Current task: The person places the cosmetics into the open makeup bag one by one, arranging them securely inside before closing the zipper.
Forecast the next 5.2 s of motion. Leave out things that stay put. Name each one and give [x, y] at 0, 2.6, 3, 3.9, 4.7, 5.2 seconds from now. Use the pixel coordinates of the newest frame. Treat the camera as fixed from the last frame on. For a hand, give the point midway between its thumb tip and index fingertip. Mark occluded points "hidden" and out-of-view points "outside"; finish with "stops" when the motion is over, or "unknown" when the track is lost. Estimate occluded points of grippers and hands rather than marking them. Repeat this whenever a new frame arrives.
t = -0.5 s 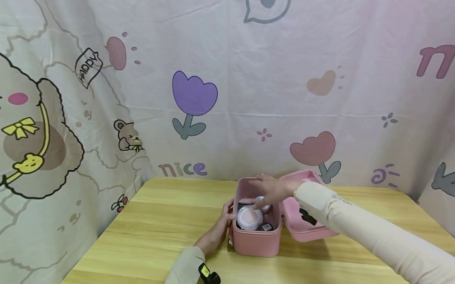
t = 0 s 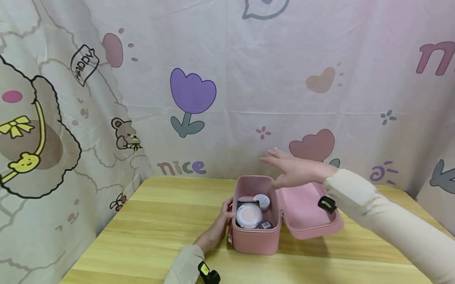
right hand: [264, 173] [325, 209] [312, 207] [285, 199] [271, 208] [269, 221]

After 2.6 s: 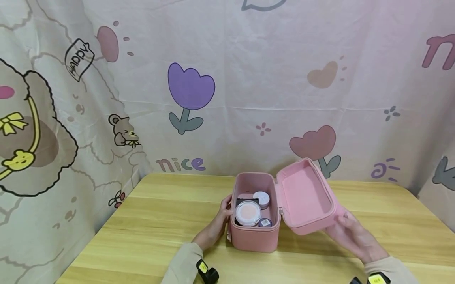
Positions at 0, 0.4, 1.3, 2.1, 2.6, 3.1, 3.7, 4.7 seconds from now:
pink makeup case with silver handle: [257, 215] [257, 214] [258, 212] [255, 209] [260, 211] [269, 204] stops
left hand: [230, 204] [229, 205] [229, 204] [229, 204] [231, 202] [236, 196] [242, 198] [245, 207]
right hand: [325, 208] [312, 206] [285, 198] [270, 206] [268, 220] [261, 215] [273, 231] [262, 244]

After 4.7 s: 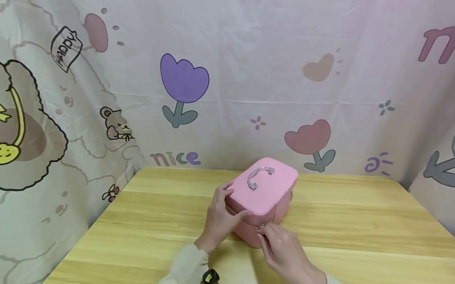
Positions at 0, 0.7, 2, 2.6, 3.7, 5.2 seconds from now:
left hand: [238, 202] [248, 210] [252, 223] [268, 221] [273, 215] [229, 199]
right hand: [255, 239] [259, 241] [287, 240] [287, 240] [286, 236] [299, 231]

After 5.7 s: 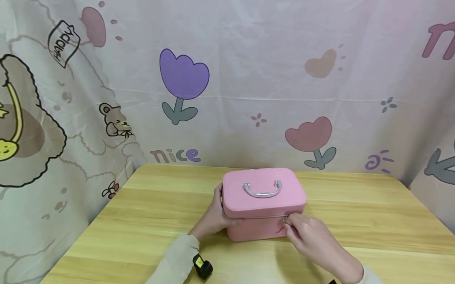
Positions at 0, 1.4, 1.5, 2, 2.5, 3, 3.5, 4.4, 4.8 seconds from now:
left hand: [230, 201] [239, 198] [240, 201] [240, 209] [251, 217] [263, 222] [244, 205] [257, 216] [262, 214]
right hand: [285, 232] [267, 241] [271, 240] [281, 240] [281, 250] [273, 248] [297, 241] [287, 247] [275, 247]

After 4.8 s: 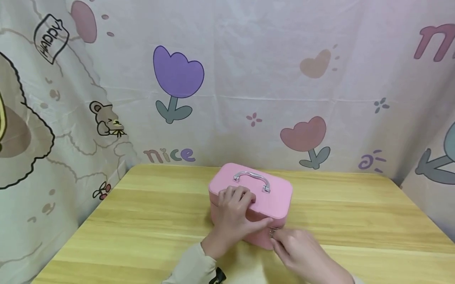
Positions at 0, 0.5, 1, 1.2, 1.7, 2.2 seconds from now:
left hand: [258, 214] [259, 213] [241, 216] [245, 219] [234, 192] unknown
right hand: [270, 247] [258, 239] [284, 183] [284, 185] [272, 213] unknown

